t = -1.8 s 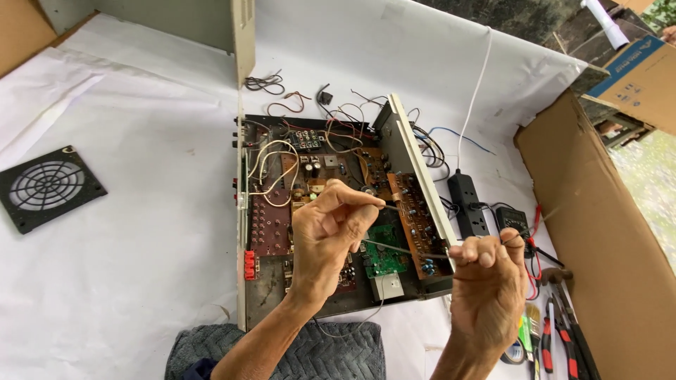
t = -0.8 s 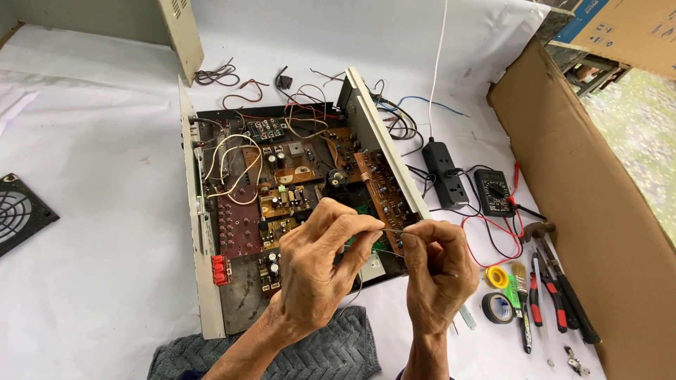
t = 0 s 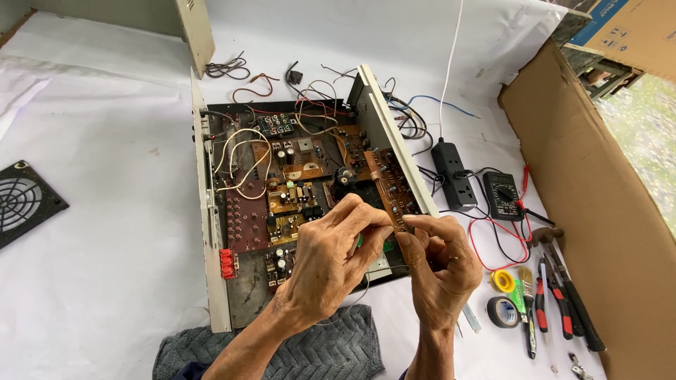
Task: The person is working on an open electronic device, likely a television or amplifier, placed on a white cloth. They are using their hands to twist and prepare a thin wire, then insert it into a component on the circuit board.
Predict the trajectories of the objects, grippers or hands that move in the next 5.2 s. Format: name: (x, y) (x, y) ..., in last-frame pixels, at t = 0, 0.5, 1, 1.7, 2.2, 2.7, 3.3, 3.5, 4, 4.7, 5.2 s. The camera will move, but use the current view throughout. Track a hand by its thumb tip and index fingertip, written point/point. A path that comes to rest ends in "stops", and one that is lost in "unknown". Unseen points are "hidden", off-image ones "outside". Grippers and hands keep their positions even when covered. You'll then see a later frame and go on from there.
thin gray wire: (389, 266) (387, 264) (394, 253) (322, 238) (307, 218) (305, 241) (325, 257) (331, 270) (337, 313) (401, 328) (393, 304)
left hand: (389, 228)/(391, 227) (391, 231)/(387, 235) (388, 234)/(388, 241) (217, 224)/(209, 221) (198, 221)/(194, 221) (219, 221)/(215, 216) (234, 229)/(236, 219) (249, 250)/(249, 237) (204, 283)/(199, 280) (381, 368)/(383, 365) (372, 349)/(381, 346)
right hand: (403, 232)/(411, 222) (417, 227)/(409, 232) (426, 233)/(416, 232) (429, 236)/(419, 240) (443, 259)/(456, 247) (451, 244)/(455, 237) (463, 244)/(463, 240) (480, 250)/(475, 244) (505, 276)/(486, 267) (498, 259)/(491, 254) (462, 246)/(463, 240)

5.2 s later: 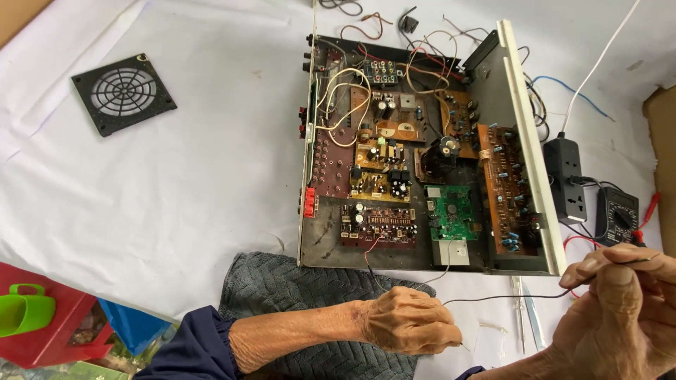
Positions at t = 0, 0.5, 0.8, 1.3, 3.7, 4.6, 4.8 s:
thin gray wire: (491, 298) (479, 284) (477, 283) (467, 277) hidden hidden hidden
left hand: (448, 334)/(457, 334) (440, 329)/(445, 331) (441, 329)/(445, 335) (446, 330)/(448, 335) (450, 355)/(446, 353) (448, 348)/(462, 349) (447, 346)/(456, 349)
right hand: (622, 264)/(616, 256) (617, 263)/(607, 252) (607, 259)/(596, 256) (584, 253)/(577, 246) (349, 222)/(354, 222) (355, 211)/(353, 213) (357, 201)/(355, 196)

